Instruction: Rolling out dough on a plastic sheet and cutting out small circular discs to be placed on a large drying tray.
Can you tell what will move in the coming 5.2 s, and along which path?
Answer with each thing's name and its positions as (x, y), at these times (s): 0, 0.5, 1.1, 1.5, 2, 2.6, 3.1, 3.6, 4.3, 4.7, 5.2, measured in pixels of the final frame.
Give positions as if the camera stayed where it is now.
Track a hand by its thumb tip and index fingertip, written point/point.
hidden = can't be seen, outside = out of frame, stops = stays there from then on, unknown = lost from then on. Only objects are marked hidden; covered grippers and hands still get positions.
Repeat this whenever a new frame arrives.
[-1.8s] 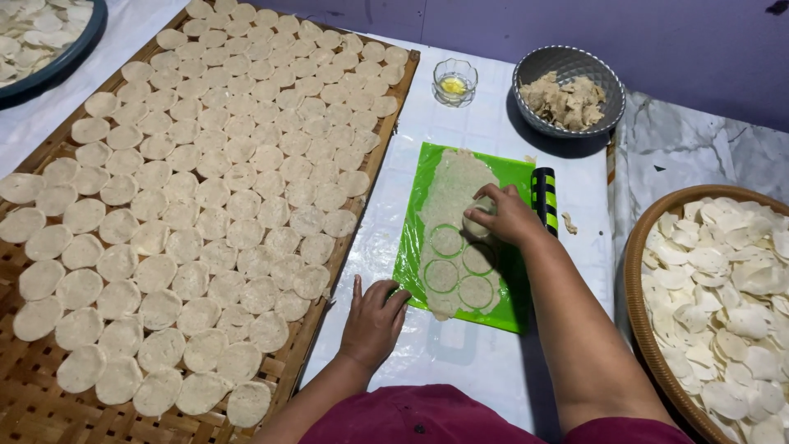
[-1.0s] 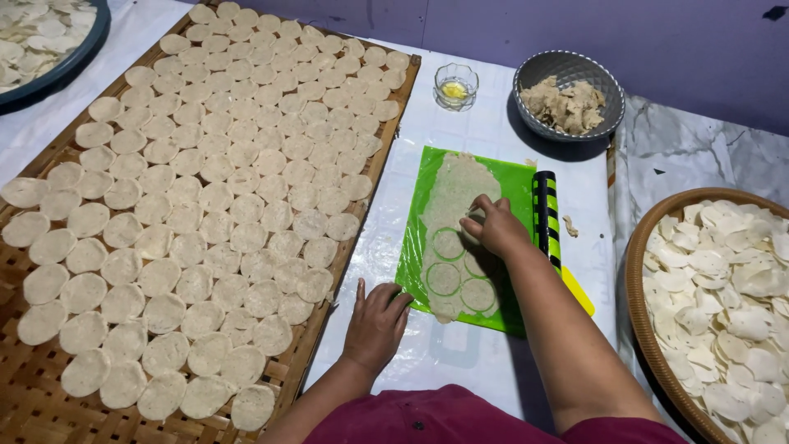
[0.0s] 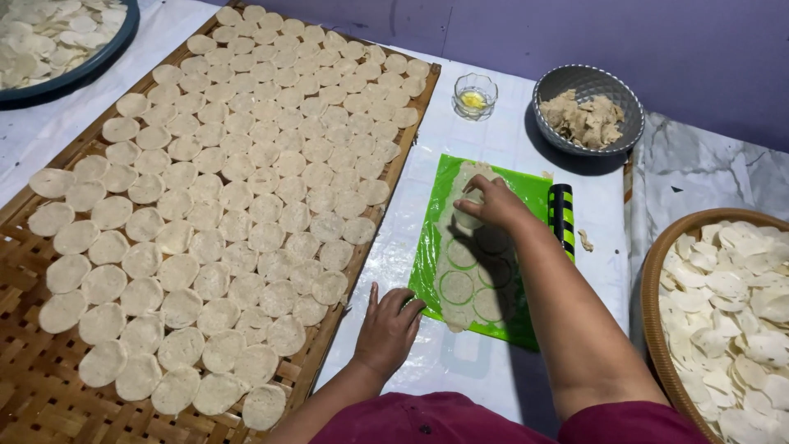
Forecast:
small translucent plastic cup: (469, 211) (461, 215) (461, 218) (471, 208) (500, 206) (493, 208) (493, 208) (495, 208) (466, 184) stops
right hand: (457, 207)/(468, 190) (447, 212)/(460, 198) (450, 214)/(462, 201) (460, 199)/(474, 187) (488, 197)/(503, 184) (482, 201)/(497, 189) (483, 203)/(497, 190) (483, 200)/(497, 189) (457, 184)/(469, 170) stops

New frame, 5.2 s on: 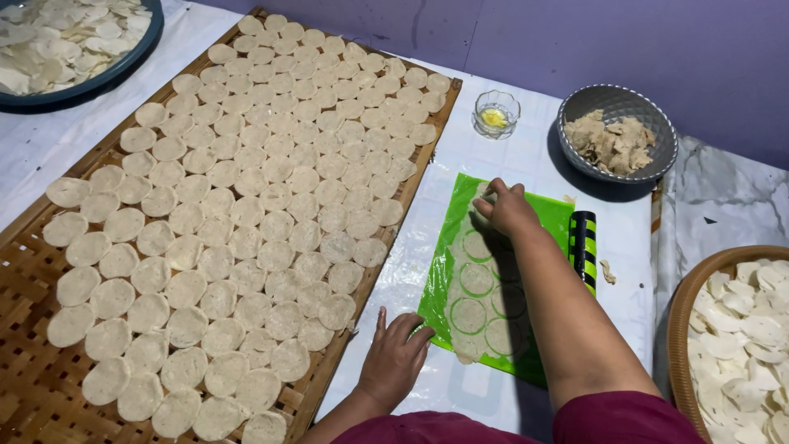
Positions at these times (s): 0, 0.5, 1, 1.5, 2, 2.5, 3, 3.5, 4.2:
small translucent plastic cup: (483, 206) (484, 206) (589, 241) (624, 308) (631, 301) (623, 291) stops
yellow spatula: hidden hidden hidden (604, 343) (604, 343) (611, 345) (650, 391) (548, 384) (558, 382)
right hand: (474, 206)/(487, 191) (473, 206)/(487, 193) (575, 228)/(600, 216) (600, 300)/(645, 287) (612, 299)/(650, 280) (627, 352)/(643, 339) (643, 421)/(656, 401) (548, 412)/(552, 383) (563, 405)/(576, 371)

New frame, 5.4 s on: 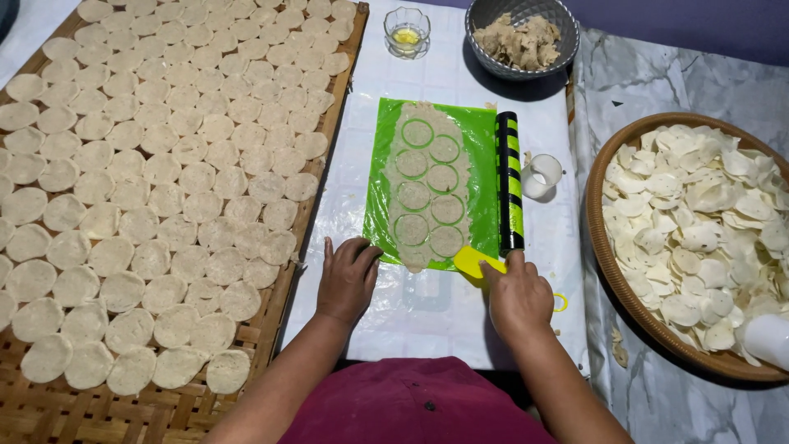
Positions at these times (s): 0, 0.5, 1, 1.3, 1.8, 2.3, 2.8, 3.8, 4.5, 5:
yellow spatula: (481, 265) (484, 265) (484, 263) (487, 226) (494, 269) (476, 254) (479, 249) (475, 256) (474, 258) (471, 252)
left hand: (376, 264)/(378, 251) (377, 265)/(379, 251) (377, 265)/(379, 251) (377, 266)/(379, 251) (378, 265)/(379, 251) (376, 265)/(378, 251) (369, 259)/(369, 241) (418, 265)/(425, 232) (439, 269)/(451, 232) (410, 236)/(412, 216)
right hand: (493, 281)/(483, 264) (499, 291)/(497, 271) (498, 287)/(498, 266) (502, 257)/(499, 237) (509, 285)/(497, 266) (490, 264)/(477, 253) (494, 270)/(484, 249) (490, 269)/(474, 254) (484, 273)/(471, 253) (482, 268)/(474, 248)

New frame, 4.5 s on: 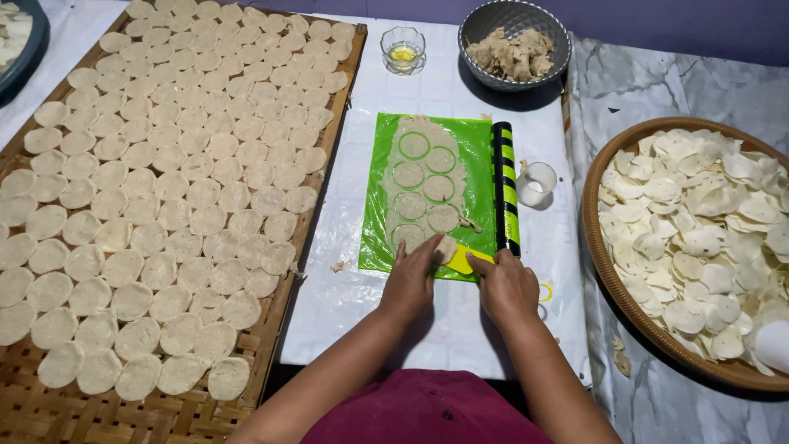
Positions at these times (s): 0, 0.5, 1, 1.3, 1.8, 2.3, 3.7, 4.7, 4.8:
yellow spatula: (469, 260) (465, 254) (463, 270) (451, 278) (424, 288) (418, 290) (427, 285) (461, 234) (460, 236)
round dough disc: (445, 249) (442, 245) (431, 265) (420, 271) (364, 298) (260, 322) (260, 313) stops
left hand: (435, 272)/(445, 234) (407, 240)/(409, 221) (422, 255)/(422, 253) (413, 262)/(411, 259) (360, 294)/(360, 290) (250, 320)/(250, 310) (365, 324)/(368, 310) (361, 317)/(365, 311) (360, 312)/(364, 306)
right hand: (481, 276)/(467, 256) (478, 271)/(470, 251) (480, 290)/(458, 269) (466, 299)/(448, 278) (440, 312)/(429, 289) (432, 312)/(420, 289) (443, 313)/(432, 287) (470, 257)/(462, 233) (470, 262)/(460, 237)

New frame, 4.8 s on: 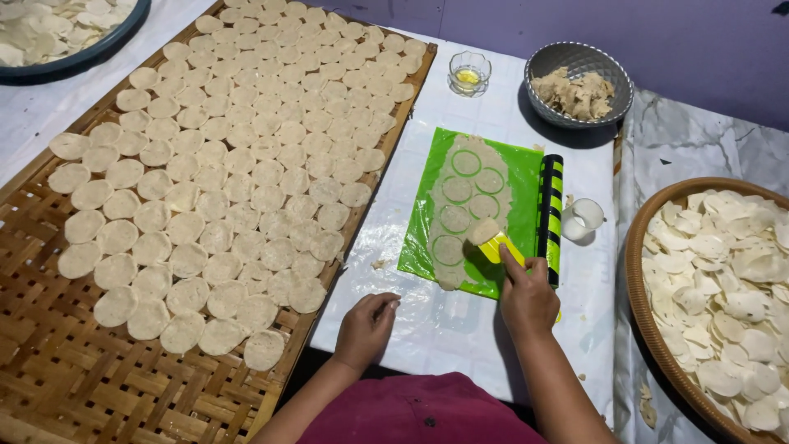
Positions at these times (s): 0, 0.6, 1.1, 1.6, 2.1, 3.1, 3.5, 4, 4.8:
yellow spatula: (501, 249) (412, 290) (371, 290) (375, 291) (382, 294) (494, 242) (487, 248) (524, 237) (494, 224)
round dough disc: (483, 231) (380, 283) (296, 302) (231, 379) (224, 374) stops
left hand: (396, 309)/(400, 304) (374, 275)/(378, 273) (285, 307)/(284, 296) (227, 373)/(223, 366) (218, 367)/(204, 353) (371, 315)/(374, 298) (390, 304)/(393, 293) stops
right hand: (508, 276)/(501, 250) (433, 309)/(409, 289) (396, 310)/(376, 291) (396, 311)/(381, 293) (404, 316)/(390, 297) (508, 258)/(505, 244) (506, 264)/(501, 248) (531, 253)/(531, 245) (504, 233)/(502, 230)

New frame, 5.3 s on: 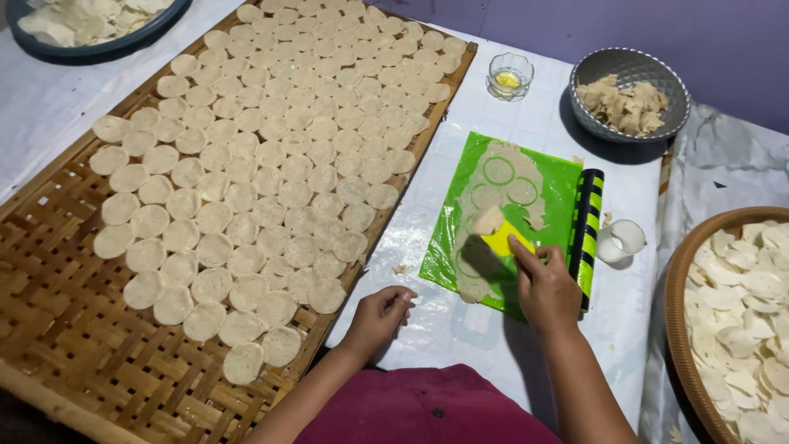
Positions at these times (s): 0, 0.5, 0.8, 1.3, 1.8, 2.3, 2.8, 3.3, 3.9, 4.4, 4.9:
yellow spatula: (507, 241) (423, 302) (395, 306) (379, 310) (385, 315) (403, 315) (493, 268) (533, 251) (494, 232) (506, 234) (517, 230)
round dough disc: (487, 221) (393, 295) (367, 299) (214, 360) (226, 351) (232, 350) (209, 364) stops
left hand: (408, 301)/(413, 299) (379, 279)/(393, 282) (360, 291)/(363, 285) (200, 360)/(200, 346) (204, 351)/(204, 342) (208, 352)/(201, 349) (258, 338)/(249, 318) (404, 347)/(408, 338) (399, 333)/(404, 329) stops
right hand: (520, 265)/(512, 241) (450, 320)/(425, 302) (422, 321)/(398, 304) (408, 329)/(387, 312) (412, 335)/(395, 314) (429, 337)/(411, 315) (506, 293)/(503, 273) (548, 273)/(540, 255) (512, 251)/(509, 233) (518, 250)/(515, 243) (523, 245)/(522, 237)

